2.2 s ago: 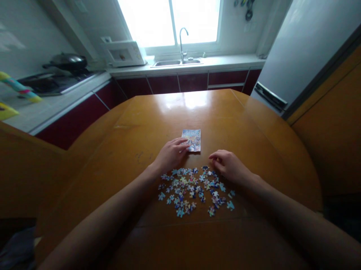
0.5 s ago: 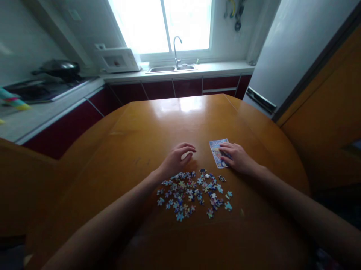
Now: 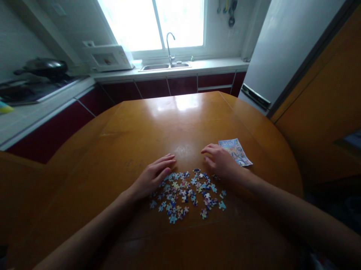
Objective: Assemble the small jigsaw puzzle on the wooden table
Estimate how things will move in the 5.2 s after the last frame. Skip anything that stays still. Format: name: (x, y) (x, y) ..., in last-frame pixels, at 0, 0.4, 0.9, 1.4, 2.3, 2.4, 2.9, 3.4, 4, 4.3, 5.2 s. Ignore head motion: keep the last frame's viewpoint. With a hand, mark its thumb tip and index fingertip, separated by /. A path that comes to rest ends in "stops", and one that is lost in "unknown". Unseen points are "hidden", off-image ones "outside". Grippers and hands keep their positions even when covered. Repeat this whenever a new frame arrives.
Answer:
light blue jigsaw piece: (222, 205) (222, 205) (222, 205) (223, 205) (192, 151) (192, 151) (193, 151) (192, 151) (194, 154) (192, 152) (187, 154)
light blue jigsaw piece: (223, 194) (223, 194) (223, 194) (223, 194) (223, 194) (223, 194) (223, 194) (222, 194) (210, 158) (192, 149) (195, 155)
left hand: (170, 169)/(176, 162) (187, 185)/(187, 164) (176, 168)/(183, 164) (174, 165)/(180, 163) (188, 150)/(190, 149) (189, 150)/(192, 149) (190, 152)/(194, 149) (189, 151)/(193, 148) (190, 153)/(196, 151) (190, 153)/(193, 145) (190, 155)/(189, 153)
right hand: (206, 157)/(201, 156) (193, 183)/(190, 180) (226, 194)/(225, 197) (229, 204)/(227, 208) (202, 149)/(198, 150) (200, 153)/(196, 155) (211, 157)/(208, 160) (225, 200)/(228, 198) (212, 159)/(209, 160) (190, 149)/(192, 141) (198, 155)/(194, 154)

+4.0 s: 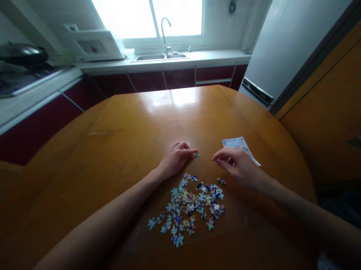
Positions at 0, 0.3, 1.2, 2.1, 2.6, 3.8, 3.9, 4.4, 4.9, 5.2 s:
light blue jigsaw piece: (196, 154) (194, 153) (188, 154) (192, 155) stops
light blue jigsaw piece: (215, 160) (194, 149) (197, 155) (194, 154) stops
left hand: (192, 154)/(198, 151) (192, 154)/(195, 145) (191, 156)/(190, 153) (191, 156)/(192, 155) (192, 156)/(192, 155) (191, 155)/(192, 154) (191, 156)/(191, 155) (191, 157)/(193, 154) (190, 155)/(191, 152) (192, 158)/(194, 159)
right hand: (218, 161)/(214, 163) (192, 150)/(194, 141) (200, 156)/(196, 155) (197, 152)/(196, 156) (196, 153)/(195, 156) (196, 154)/(194, 157) (196, 152)/(194, 154) (196, 159)/(198, 155) (196, 158)/(192, 156) (196, 158)/(192, 153)

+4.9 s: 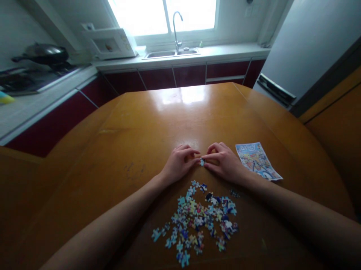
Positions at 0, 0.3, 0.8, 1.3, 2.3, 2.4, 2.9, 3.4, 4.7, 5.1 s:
light blue jigsaw piece: (202, 163) (203, 162) (201, 162) (204, 160) (218, 154) stops
light blue jigsaw piece: (202, 160) (203, 159) (202, 158) (204, 157) (218, 151) stops
left hand: (200, 160)/(201, 157) (202, 163)/(204, 165) (195, 153)/(197, 153) (192, 152)/(196, 152) (192, 151)/(196, 149) (191, 151)/(195, 149) (192, 152)/(196, 151) (198, 158)/(201, 159) (187, 185)/(190, 181) (187, 187)/(190, 188)
right hand: (206, 164)/(202, 162) (206, 164)/(202, 157) (212, 155)/(208, 154) (206, 160)/(204, 162) (222, 151)/(215, 149) (221, 152)/(214, 150) (224, 149)/(219, 149) (218, 156)/(212, 156) (209, 173)/(205, 176) (212, 173)/(206, 176)

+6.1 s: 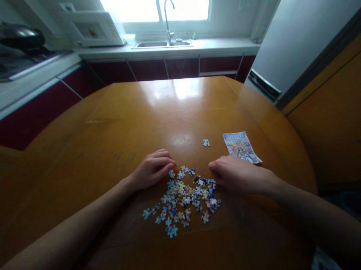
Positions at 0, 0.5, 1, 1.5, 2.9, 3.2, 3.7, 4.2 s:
light blue jigsaw piece: (206, 144) (206, 144) (206, 144) (205, 144) (199, 154) stops
light blue jigsaw piece: (206, 141) (206, 141) (206, 141) (205, 141) (199, 151) stops
light blue jigsaw piece: hidden (195, 163) (189, 162) (191, 139) (196, 152) stops
left hand: (173, 166)/(177, 169) (189, 169)/(186, 161) (187, 167)/(186, 163) (189, 143)/(188, 141) (195, 155)/(198, 155) (193, 154)/(198, 152) (190, 151)/(196, 151) (192, 154)/(198, 151)
right hand: (221, 178)/(221, 182) (193, 163)/(196, 162) (196, 160)/(195, 157) (207, 147)/(205, 143) (202, 156)/(200, 153) stops

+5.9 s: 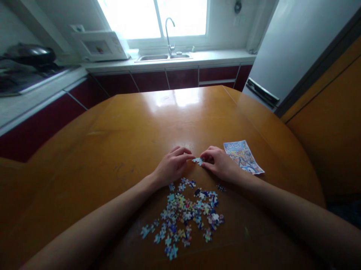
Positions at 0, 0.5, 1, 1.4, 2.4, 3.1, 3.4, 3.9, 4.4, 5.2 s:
left hand: (186, 159)/(197, 159) (187, 161)/(198, 159) (184, 156)/(195, 149) (183, 155)/(191, 153) (185, 164)/(186, 164) (180, 188)/(183, 185) (181, 189)/(182, 184) (185, 179)/(184, 178) (184, 172)/(186, 173) (183, 168)/(187, 169)
right hand: (202, 164)/(201, 162) (202, 163)/(200, 161) (204, 161)/(201, 159) (210, 160)/(206, 156) (209, 167)/(206, 169) (209, 164)/(207, 167) (211, 165)/(209, 168) (209, 192)/(209, 196) (213, 185)/(212, 190) (224, 186)/(224, 191)

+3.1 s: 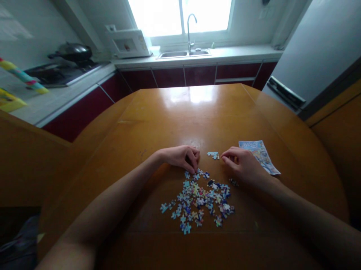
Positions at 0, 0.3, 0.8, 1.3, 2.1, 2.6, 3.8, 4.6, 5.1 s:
left hand: (195, 176)/(198, 174) (196, 176)/(197, 173) (200, 168)/(199, 168) (200, 162)/(200, 164) (199, 158)/(202, 160) (199, 158)/(203, 160) (199, 157)/(203, 159) (199, 158)/(203, 160) (188, 167)/(189, 167)
right hand: (224, 158)/(221, 161) (225, 159)/(223, 161) (221, 184)/(221, 187) (226, 178)/(225, 182) (236, 180)/(237, 184) (232, 195)/(229, 198) (219, 202)/(222, 199) (213, 231)/(209, 222) (210, 210)/(214, 216)

